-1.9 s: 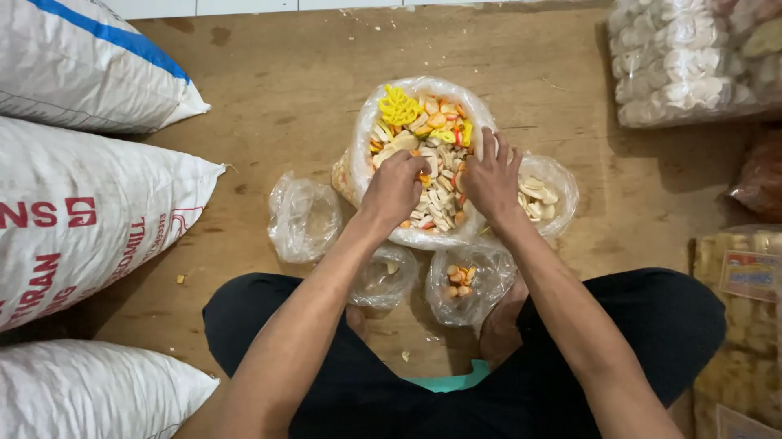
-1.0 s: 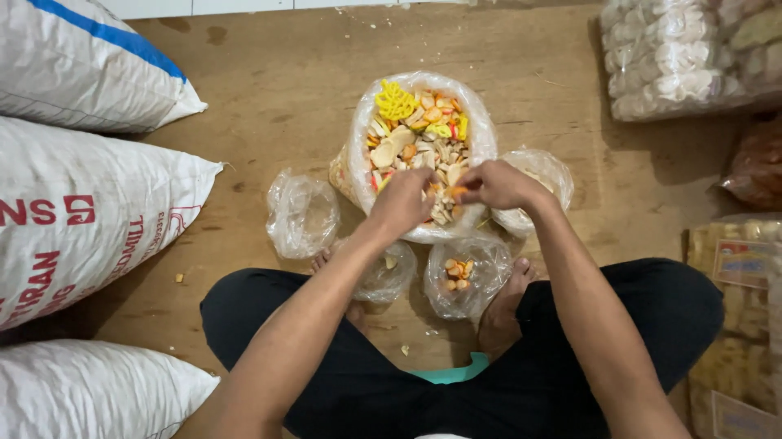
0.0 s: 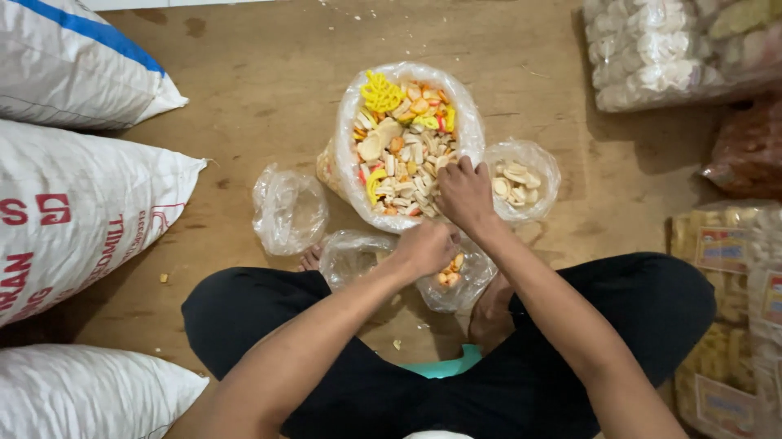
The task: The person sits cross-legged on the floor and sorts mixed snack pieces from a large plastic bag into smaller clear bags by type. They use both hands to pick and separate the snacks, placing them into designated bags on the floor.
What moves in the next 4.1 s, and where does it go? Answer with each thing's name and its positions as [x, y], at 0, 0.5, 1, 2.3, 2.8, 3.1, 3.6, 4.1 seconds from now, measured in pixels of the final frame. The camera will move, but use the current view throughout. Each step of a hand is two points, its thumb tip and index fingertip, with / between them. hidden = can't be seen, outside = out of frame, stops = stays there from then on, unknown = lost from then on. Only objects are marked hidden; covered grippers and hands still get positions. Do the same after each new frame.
left hand: [456, 253]/[457, 248] [453, 249]/[451, 245] [413, 221]/[409, 219] [420, 172]/[400, 152] [435, 285]/[423, 279] [452, 311]/[453, 294] [440, 307]/[435, 309] [393, 247]/[393, 241]
right hand: [439, 197]/[445, 180] [443, 182]/[446, 180] [445, 180]/[447, 178] [436, 199]/[438, 196] [426, 211]/[430, 207] [465, 240]/[460, 236] [417, 216]/[419, 211] [457, 224]/[460, 222]

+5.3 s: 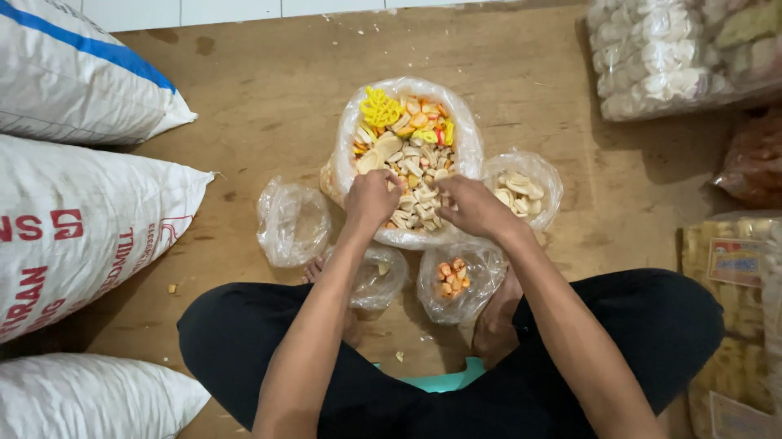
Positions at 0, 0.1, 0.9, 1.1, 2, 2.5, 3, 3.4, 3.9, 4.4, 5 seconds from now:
curved yellow lattice cracker: [376, 198] [376, 198] [376, 198] [376, 198] [395, 201] [423, 212] [429, 215] stops
orange-rimmed white cracker: hidden hidden hidden hidden hidden hidden hidden [365, 193] [390, 187] [460, 237] [446, 270]
left hand: [400, 193]/[401, 190] [415, 188]/[413, 184] [418, 198]/[412, 189] [395, 241]/[381, 235] [402, 261]/[389, 250] [410, 254]/[396, 233] [401, 261]/[388, 231] [397, 266]/[386, 237] [398, 263]/[385, 236] [410, 227]/[384, 208] [411, 202]/[371, 197]
right hand: [437, 216]/[432, 196] [433, 204]/[423, 167] [463, 266]/[461, 244] [464, 252]/[460, 235] [403, 220]/[401, 210] [420, 211]/[415, 202] [371, 202]/[366, 196] [367, 197]/[372, 193] [384, 203]/[390, 203] [462, 236]/[468, 238] [452, 273]/[455, 265]

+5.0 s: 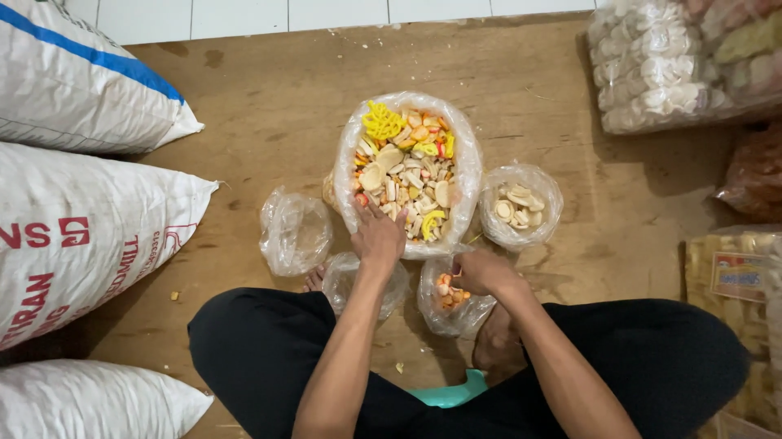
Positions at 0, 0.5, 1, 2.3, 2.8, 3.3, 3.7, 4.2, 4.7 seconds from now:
left hand: [410, 213]/[372, 208] [407, 208]/[368, 205] [410, 208]/[391, 214] [379, 185]/[402, 195] [355, 184]/[376, 191] [400, 209]/[387, 175] [405, 219]/[396, 189] [402, 220]/[394, 196] [399, 220]/[391, 198]
right hand: [451, 284]/[455, 276] [445, 289]/[447, 283] [430, 247]/[423, 228] [460, 272]/[458, 269] [442, 239]/[437, 232] [412, 213]/[404, 194] [402, 208]/[405, 199] stops

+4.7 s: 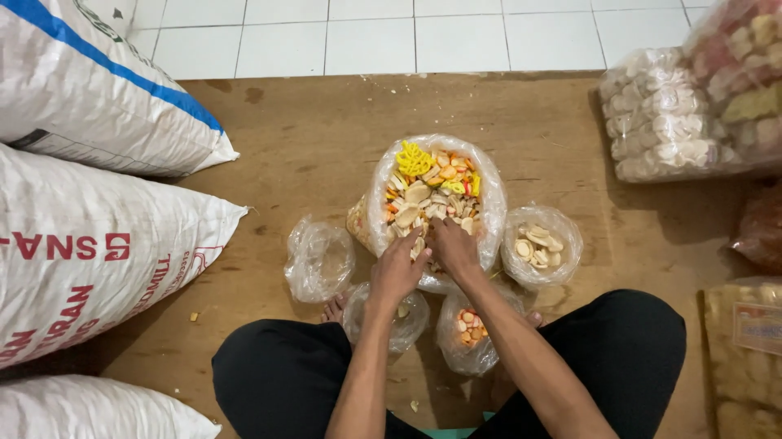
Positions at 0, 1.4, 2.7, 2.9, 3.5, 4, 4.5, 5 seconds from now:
left hand: [428, 251]/[420, 230] [424, 252]/[415, 236] [409, 247]/[406, 234] [411, 248]/[409, 233] [402, 254]/[402, 246] [400, 253]/[394, 233] [394, 258]/[375, 232] [400, 257]/[378, 232]
right hand: [427, 243]/[432, 235] [423, 256]/[413, 243] [426, 254]/[424, 250] [433, 245]/[433, 241] [455, 255]/[454, 250] [413, 237]/[409, 232] [397, 235]/[403, 233] [384, 224]/[385, 207]

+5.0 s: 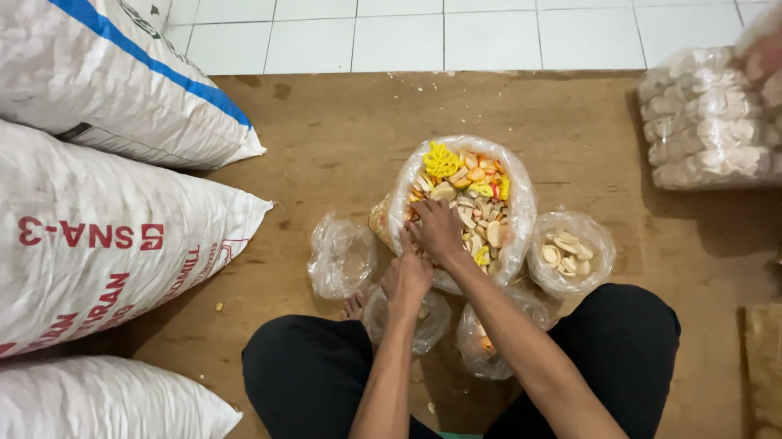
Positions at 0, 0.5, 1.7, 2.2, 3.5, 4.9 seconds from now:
left hand: [426, 260]/[403, 233] [425, 262]/[405, 234] [465, 255]/[466, 244] [438, 264]/[442, 256] [528, 333]/[522, 324] [501, 377]/[487, 351]
right hand: [409, 225]/[411, 208] [418, 219]/[421, 210] [474, 250]/[477, 239] [500, 298]/[494, 288] [550, 314]/[542, 313] [532, 291]/[531, 284]

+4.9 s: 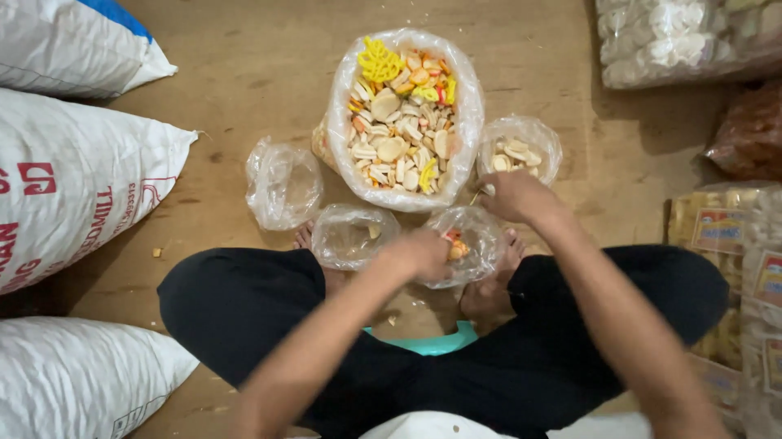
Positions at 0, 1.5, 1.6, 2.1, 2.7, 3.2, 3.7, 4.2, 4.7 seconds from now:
left hand: [448, 285]/[436, 264] [371, 189]/[371, 186] [372, 190]/[373, 187] [376, 194]/[376, 182] [396, 140]/[399, 134] [404, 152]/[404, 140] [373, 180]/[371, 174] [395, 175]/[397, 170] [458, 144]/[461, 110]
right hand: [477, 199]/[477, 193] [415, 165]/[411, 160] [416, 165]/[412, 160] [445, 164]/[447, 166] [405, 150]/[395, 125] [449, 211]/[446, 213] [478, 140]/[475, 76] [468, 142]/[456, 105] [453, 133]/[451, 107]

